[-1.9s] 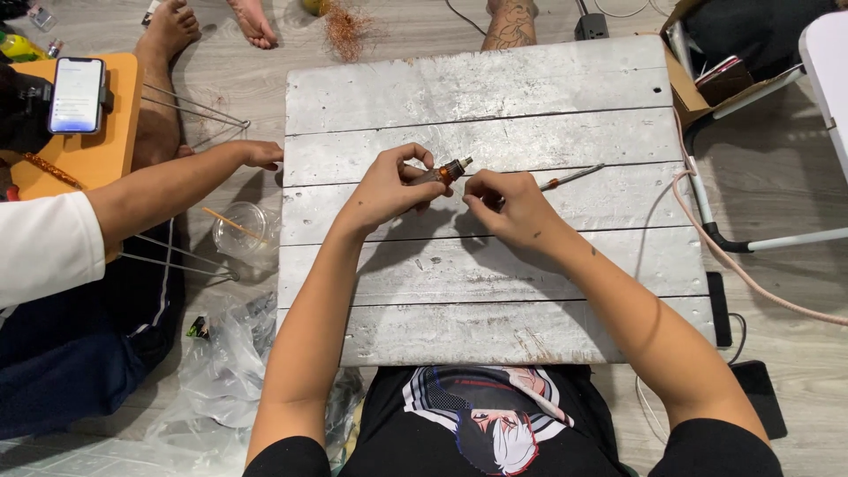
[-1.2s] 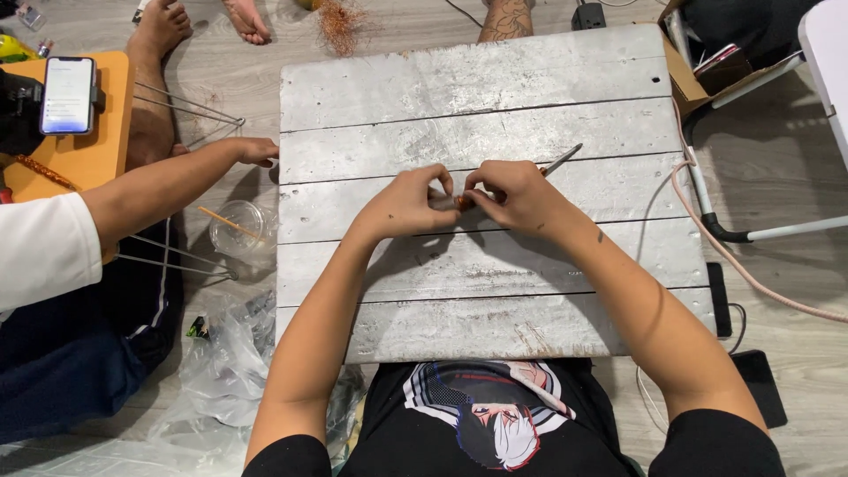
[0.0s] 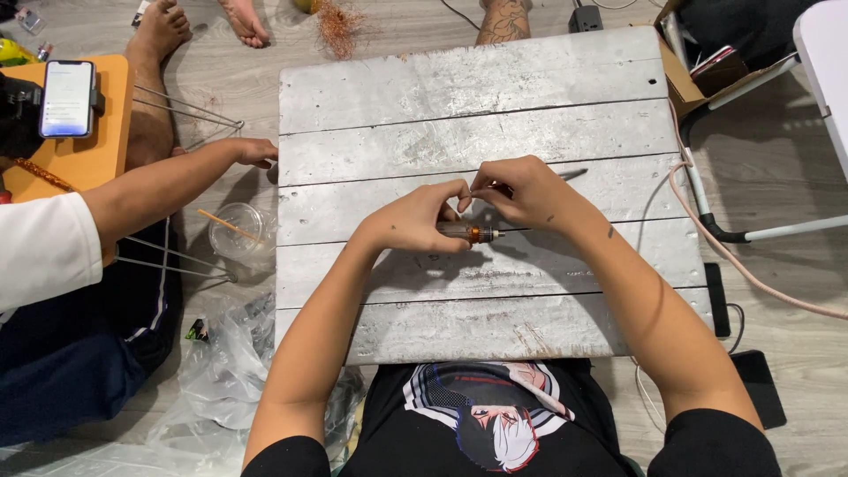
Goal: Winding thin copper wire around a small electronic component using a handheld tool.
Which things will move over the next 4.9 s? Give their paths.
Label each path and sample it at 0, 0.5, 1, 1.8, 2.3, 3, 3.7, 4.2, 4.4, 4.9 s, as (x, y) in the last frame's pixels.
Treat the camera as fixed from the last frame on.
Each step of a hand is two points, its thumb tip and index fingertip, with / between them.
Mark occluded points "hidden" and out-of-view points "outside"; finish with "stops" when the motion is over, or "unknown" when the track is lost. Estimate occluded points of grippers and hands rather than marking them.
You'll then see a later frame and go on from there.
dark cylindrical component with copper windings: (464, 232) (445, 171) (448, 183) (368, 149) (310, 134) (349, 144) (454, 169) (448, 164) (448, 163) (477, 208)
thin metal rod wrapped with copper wire: (562, 176) (570, 198) (587, 193) (537, 158) (577, 121) (611, 149) (586, 148) stops
left hand: (466, 247)/(460, 216) (450, 184)/(438, 163) (445, 198)/(442, 168) (366, 124)/(382, 119) (291, 101)/(305, 97) (341, 113)/(355, 112) (467, 176)/(462, 161) (463, 173)/(462, 157) (460, 174)/(466, 162) (483, 219)/(467, 200)
right hand: (482, 190)/(483, 191) (475, 188)/(481, 188) (484, 178)/(490, 178) (514, 159)/(511, 150) (565, 120)/(555, 110) (548, 137)/(536, 128) (479, 187)/(473, 183) (488, 172)/(490, 176) (482, 178)/(484, 178) (489, 186)/(489, 186)

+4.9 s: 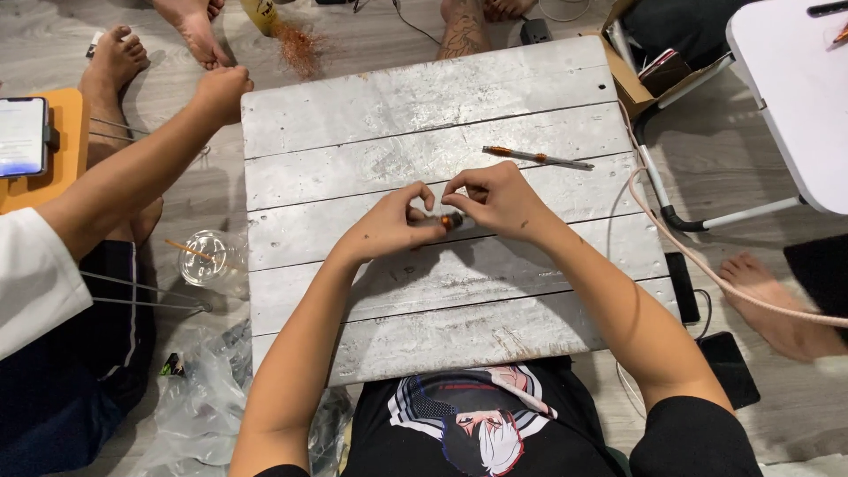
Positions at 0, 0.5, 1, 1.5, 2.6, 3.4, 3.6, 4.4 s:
dark cylindrical component with copper windings: (440, 221) (413, 183) (416, 196) (413, 195) (420, 210) (421, 222) (429, 227) (427, 218)
thin metal rod wrapped with copper wire: (538, 158) (538, 158) (538, 158) (538, 158) (538, 158) (538, 158) (538, 158) (523, 168)
left hand: (446, 232)/(430, 214) (420, 186)/(402, 175) (421, 200)/(408, 183) (422, 206)/(408, 185) (435, 219)/(414, 214) (414, 233)/(403, 216) (427, 237)/(418, 221) (422, 232)/(416, 193)
right hand: (449, 199)/(449, 200) (447, 210)/(445, 205) (447, 207)/(444, 205) (442, 206)/(441, 206) (441, 213)/(438, 210) (443, 213)/(435, 211) (440, 202)/(438, 198) (447, 205)/(448, 204)

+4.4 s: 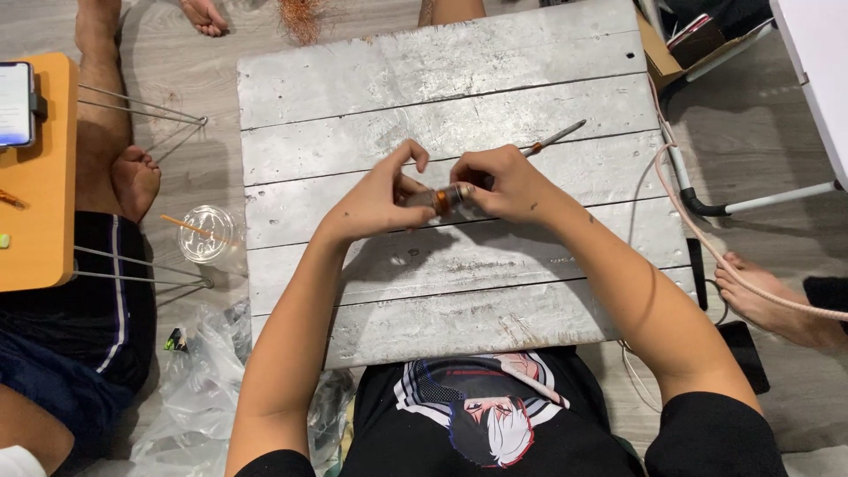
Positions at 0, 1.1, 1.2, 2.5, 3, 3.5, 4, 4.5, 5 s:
dark cylindrical component with copper windings: (435, 200) (429, 183) (436, 200) (401, 136) (311, 137) (254, 136) (268, 127) (413, 161) (425, 181)
thin metal rod wrapped with copper wire: (537, 147) (499, 139) (499, 140) (545, 148) (510, 142) (615, 132) (575, 108) (558, 113) (558, 113)
left hand: (430, 214)/(424, 173) (428, 198)/(407, 162) (432, 218)/(418, 180) (415, 142)/(414, 133) (297, 108)/(310, 105) (221, 102)/(235, 99) (245, 100)/(257, 97) (425, 172)/(423, 151) (436, 196)/(439, 169)
right hand: (456, 186)/(457, 185) (460, 180)/(459, 175) (460, 178)/(458, 178) (470, 161)/(461, 152) (490, 137)/(483, 124) (539, 106)/(530, 95) (521, 121)/(499, 116) (463, 161)/(443, 152) (444, 185)/(449, 188)

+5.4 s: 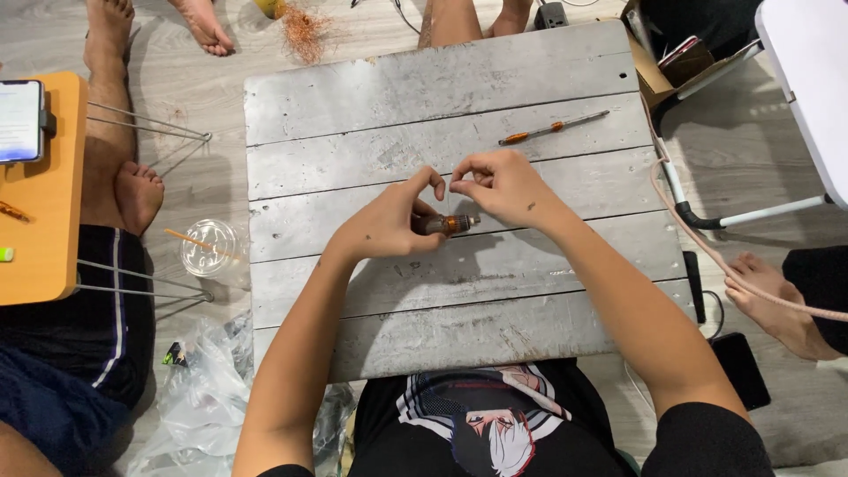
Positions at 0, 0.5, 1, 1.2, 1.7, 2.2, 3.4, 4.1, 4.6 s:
dark cylindrical component with copper windings: (444, 225) (419, 176) (443, 227) (435, 208) (414, 175) (437, 223) (419, 185) (423, 193) (417, 176)
thin metal rod wrapped with copper wire: (554, 127) (554, 127) (554, 127) (554, 127) (554, 127) (554, 127) (538, 128) (524, 152) (521, 154)
left hand: (440, 240)/(440, 202) (422, 187)/(403, 156) (437, 236)/(430, 198) (442, 218)/(424, 184) (410, 188)/(393, 156) (430, 230)/(423, 193) (414, 201)/(397, 162) (431, 201)/(411, 174) (418, 188)/(398, 158)
right hand: (463, 189)/(460, 188) (455, 201)/(450, 199) (464, 194)/(458, 191) (460, 202)/(454, 198) (450, 207)/(447, 205) (453, 204)/(452, 201) (447, 195)/(442, 194) stops

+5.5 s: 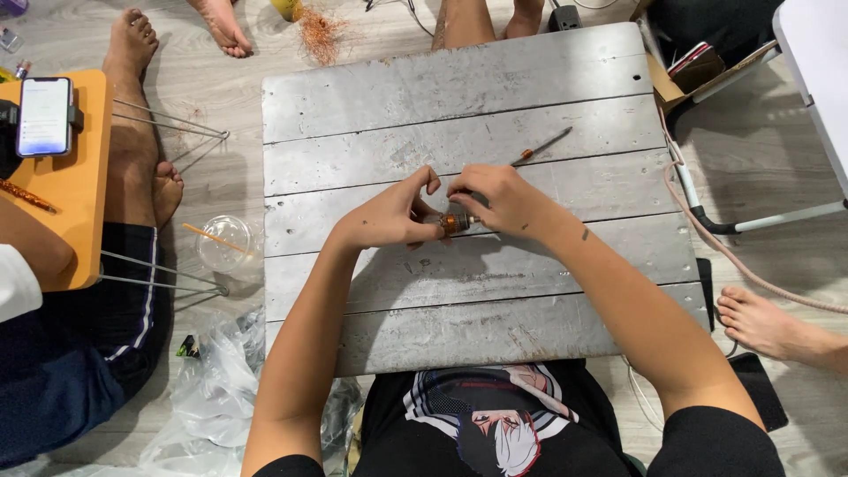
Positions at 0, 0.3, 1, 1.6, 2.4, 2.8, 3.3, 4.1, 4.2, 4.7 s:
dark cylindrical component with copper windings: (445, 224) (440, 209) (430, 169) (329, 143) (286, 136) (408, 156) (435, 174) (434, 175) (429, 171) (437, 195)
thin metal rod wrapped with copper wire: (527, 155) (530, 151) (528, 157) (567, 151) (602, 120) (565, 122) (547, 127) stops
left hand: (439, 234)/(435, 197) (442, 222)/(433, 193) (443, 171)/(444, 173) (324, 113)/(337, 116) (269, 101)/(287, 98) (419, 159)/(424, 150) (444, 186)/(444, 173) (436, 190)/(419, 163) (431, 186)/(415, 157) (437, 210)/(424, 169)
right hand: (454, 195)/(453, 193) (455, 195)/(454, 192) (455, 190)/(456, 187) (485, 144)/(478, 139) (553, 119)/(531, 103) (494, 133)/(484, 130) (455, 194)/(459, 192) (453, 195)/(453, 193) (457, 193)/(455, 193) (465, 184)/(463, 184)

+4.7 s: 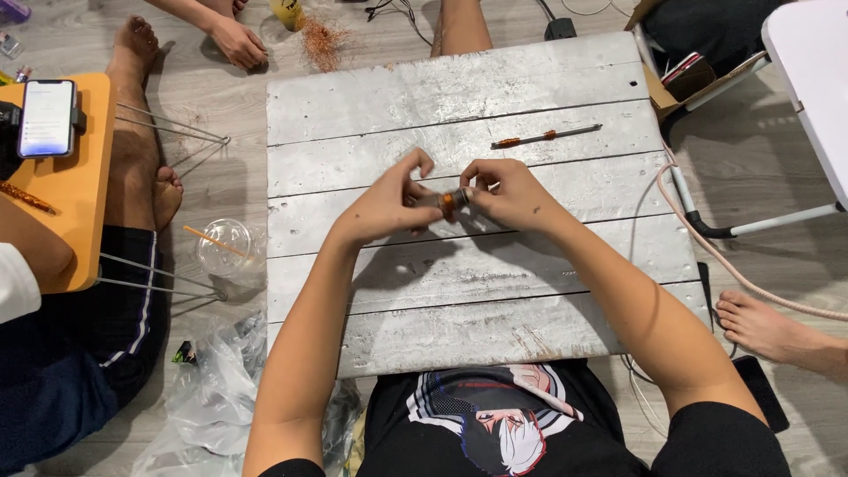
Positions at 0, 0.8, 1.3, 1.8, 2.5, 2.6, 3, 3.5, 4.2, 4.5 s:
dark cylindrical component with copper windings: (441, 200) (439, 193) (434, 183) (453, 229) (437, 178) (436, 178) (423, 165) (318, 143) (303, 143) (366, 155)
thin metal rod wrapped with copper wire: (547, 135) (547, 135) (536, 145) (531, 152) (521, 158) (521, 162) (536, 158) (591, 146) (626, 143) (572, 136)
left hand: (441, 215)/(429, 175) (437, 206)/(422, 172) (440, 196)/(419, 171) (454, 243)/(441, 210) (450, 189)/(447, 177) (449, 185)/(445, 178) (431, 173)/(435, 165) (313, 116)/(325, 117) (291, 113)/(307, 116) (373, 136)/(381, 137)
right hand: (468, 190)/(466, 190) (461, 203)/(465, 201) (458, 213)/(459, 207) (465, 198)/(465, 194) (460, 193)/(456, 187) (458, 193)/(452, 188) (468, 181)/(464, 176) (513, 143)/(504, 130) (565, 119)/(549, 114) (519, 141)/(500, 138)

